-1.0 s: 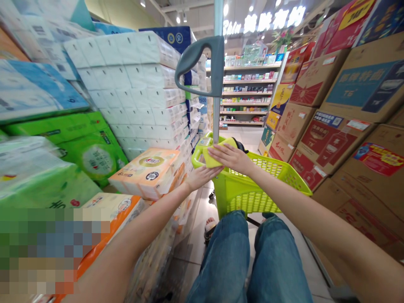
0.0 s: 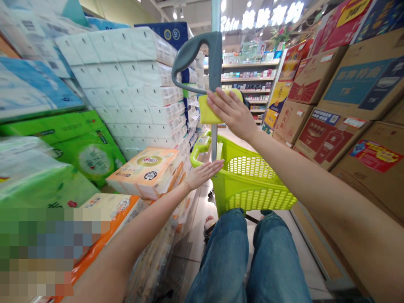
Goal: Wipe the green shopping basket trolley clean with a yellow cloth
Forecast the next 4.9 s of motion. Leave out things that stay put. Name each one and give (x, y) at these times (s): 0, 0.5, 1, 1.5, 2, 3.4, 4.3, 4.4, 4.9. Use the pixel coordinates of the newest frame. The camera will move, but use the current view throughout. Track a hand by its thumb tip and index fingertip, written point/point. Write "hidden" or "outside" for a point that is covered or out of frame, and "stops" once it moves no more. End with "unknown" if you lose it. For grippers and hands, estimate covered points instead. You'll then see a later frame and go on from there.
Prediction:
yellow cloth: (218, 107) (217, 132) (241, 169) (233, 172) (260, 182) (245, 181) (234, 176) (235, 177) (262, 186)
green shopping basket trolley: (246, 176) (246, 176) (251, 175) (255, 173) (254, 173) (254, 175) (252, 176) stops
left hand: (207, 172)/(222, 167) (207, 172)/(222, 167) (214, 180)/(224, 167) (221, 181)/(227, 164) (223, 182)/(228, 168) (219, 187)/(228, 172) stops
right hand: (222, 109)/(205, 97) (220, 138)/(204, 131) (249, 182)/(242, 162) (231, 178)/(227, 163) (264, 191)/(256, 175) (248, 192)/(239, 174) (235, 188)/(228, 170) (234, 187)/(227, 170) (263, 201)/(257, 180)

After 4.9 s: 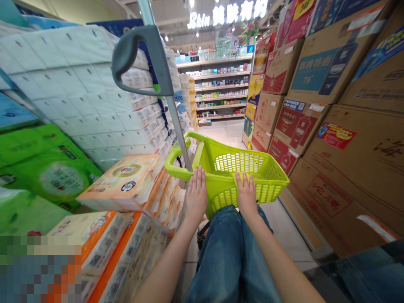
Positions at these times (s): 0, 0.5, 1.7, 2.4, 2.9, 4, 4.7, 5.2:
yellow cloth: (242, 178) (227, 178) (242, 179) (246, 180) (216, 176) (234, 179) (214, 176) (245, 181)
right hand: (245, 192)/(237, 174) (232, 189)/(223, 172) (243, 191)/(238, 173) (249, 192)/(241, 174) (219, 189)/(209, 170) (239, 190)/(230, 173) (214, 186)/(205, 169) (249, 191)/(241, 175)

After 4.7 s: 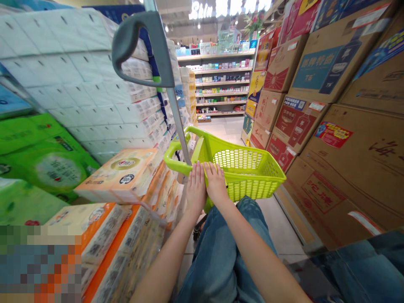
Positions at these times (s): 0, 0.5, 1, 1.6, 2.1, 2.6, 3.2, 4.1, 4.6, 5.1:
yellow cloth: (213, 171) (243, 176) (213, 171) (235, 174) (228, 173) (230, 173) (238, 176) (239, 175) (212, 171) (248, 177)
right hand: (212, 180)/(203, 164) (246, 186)/(239, 170) (216, 180)/(206, 165) (236, 184)/(229, 169) (232, 184)/(223, 168) (229, 186)/(224, 167) (241, 187)/(234, 170) (241, 188)/(234, 170) (214, 183)/(206, 165) (249, 187)/(245, 171)

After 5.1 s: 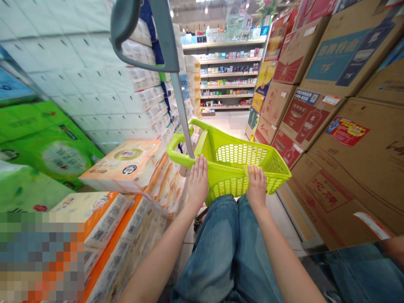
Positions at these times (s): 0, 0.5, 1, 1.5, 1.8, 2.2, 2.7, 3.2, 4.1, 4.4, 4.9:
yellow cloth: (252, 173) (217, 166) (245, 171) (226, 168) (250, 173) (216, 164) (249, 172) (217, 165) (210, 162) (231, 168) (210, 162)
left hand: (203, 178)/(205, 159) (203, 176)/(205, 159) (203, 178)/(206, 159) (203, 177)/(206, 159) (203, 177)/(205, 159) (204, 175)/(205, 159) (203, 178)/(206, 159) (202, 176)/(205, 159) (192, 171)/(188, 154) stops
right hand: (253, 183)/(249, 166) (219, 176)/(211, 159) (244, 183)/(239, 164) (229, 180)/(221, 162) (252, 184)/(246, 167) (214, 175)/(207, 158) (250, 181)/(244, 166) (218, 175)/(209, 158) (202, 167)/(197, 153) (233, 178)/(227, 162) (207, 173)/(201, 154)

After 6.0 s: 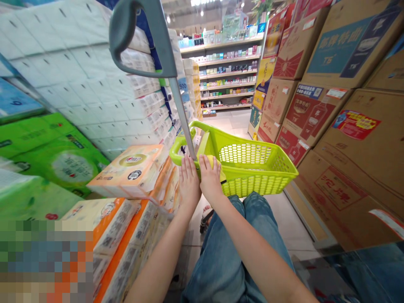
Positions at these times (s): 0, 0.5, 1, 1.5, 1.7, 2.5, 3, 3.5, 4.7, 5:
yellow cloth: (211, 165) (242, 171) (220, 166) (243, 171) (258, 173) (231, 169) (234, 169) (232, 169) (247, 172) (232, 168)
left hand: (194, 173)/(191, 157) (196, 178)/(190, 158) (203, 173)/(190, 158) stops
right hand: (207, 175)/(199, 156) (245, 183)/(237, 165) (221, 179)/(214, 160) (246, 182)/(239, 164) (258, 183)/(253, 166) (235, 181)/(226, 163) (229, 180)/(226, 162) (236, 181)/(228, 163) (247, 183)/(240, 165) (229, 183)/(224, 162)

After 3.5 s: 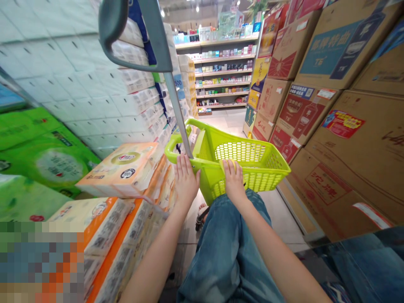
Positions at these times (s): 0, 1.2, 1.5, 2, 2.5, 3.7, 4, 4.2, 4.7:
yellow cloth: (229, 167) (243, 169) (229, 166) (219, 165) (231, 166) (211, 163) (211, 163) (231, 167) (211, 163)
right hand: (232, 178)/(225, 161) (242, 180)/(236, 162) (226, 180)/(221, 160) (223, 177)/(214, 159) (228, 181)/(224, 160) (207, 175)/(202, 156) (211, 174)/(204, 158) (234, 179)/(226, 161) (205, 173)/(201, 155)

